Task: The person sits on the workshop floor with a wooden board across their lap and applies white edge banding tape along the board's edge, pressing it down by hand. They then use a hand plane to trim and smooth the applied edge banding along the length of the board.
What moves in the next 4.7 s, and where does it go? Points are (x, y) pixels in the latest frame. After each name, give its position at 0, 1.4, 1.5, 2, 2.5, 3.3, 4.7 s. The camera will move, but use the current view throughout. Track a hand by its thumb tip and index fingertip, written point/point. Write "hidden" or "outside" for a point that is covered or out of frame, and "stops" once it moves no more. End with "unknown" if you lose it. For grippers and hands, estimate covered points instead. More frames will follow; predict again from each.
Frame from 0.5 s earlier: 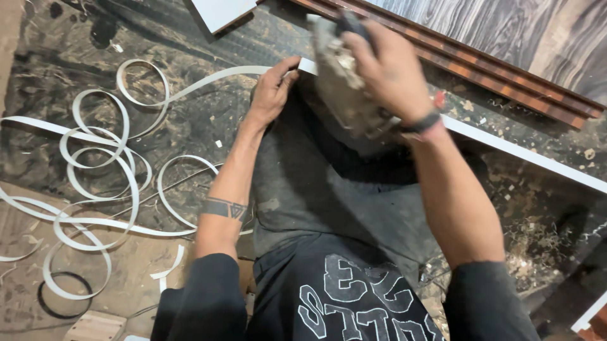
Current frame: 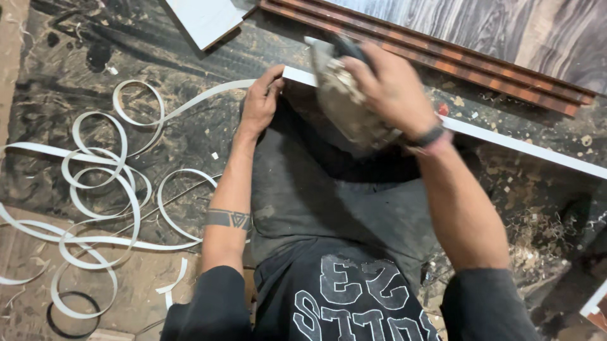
wooden board with white edge: (451, 129) (447, 127) (428, 120) (447, 139) (431, 127) (413, 113) (433, 133)
worn clothes iron with black handle: (353, 95) (409, 123) (462, 152) (486, 218) (476, 201) stops
coiled white edge banding tape: (116, 180) (112, 182) (114, 180) (142, 143) (110, 172) stops
left hand: (282, 78)/(284, 65) (280, 82)/(286, 58) (285, 85)/(290, 61) (270, 83)/(273, 71) (266, 82)/(274, 67) (292, 78)/(293, 65) (367, 124)/(382, 79)
right hand: (349, 63)/(354, 60) (421, 93)/(416, 105) (479, 141)/(471, 148) (496, 195)/(488, 197) (561, 164)/(553, 165) (241, 42)/(266, 26) (526, 120)/(511, 129)

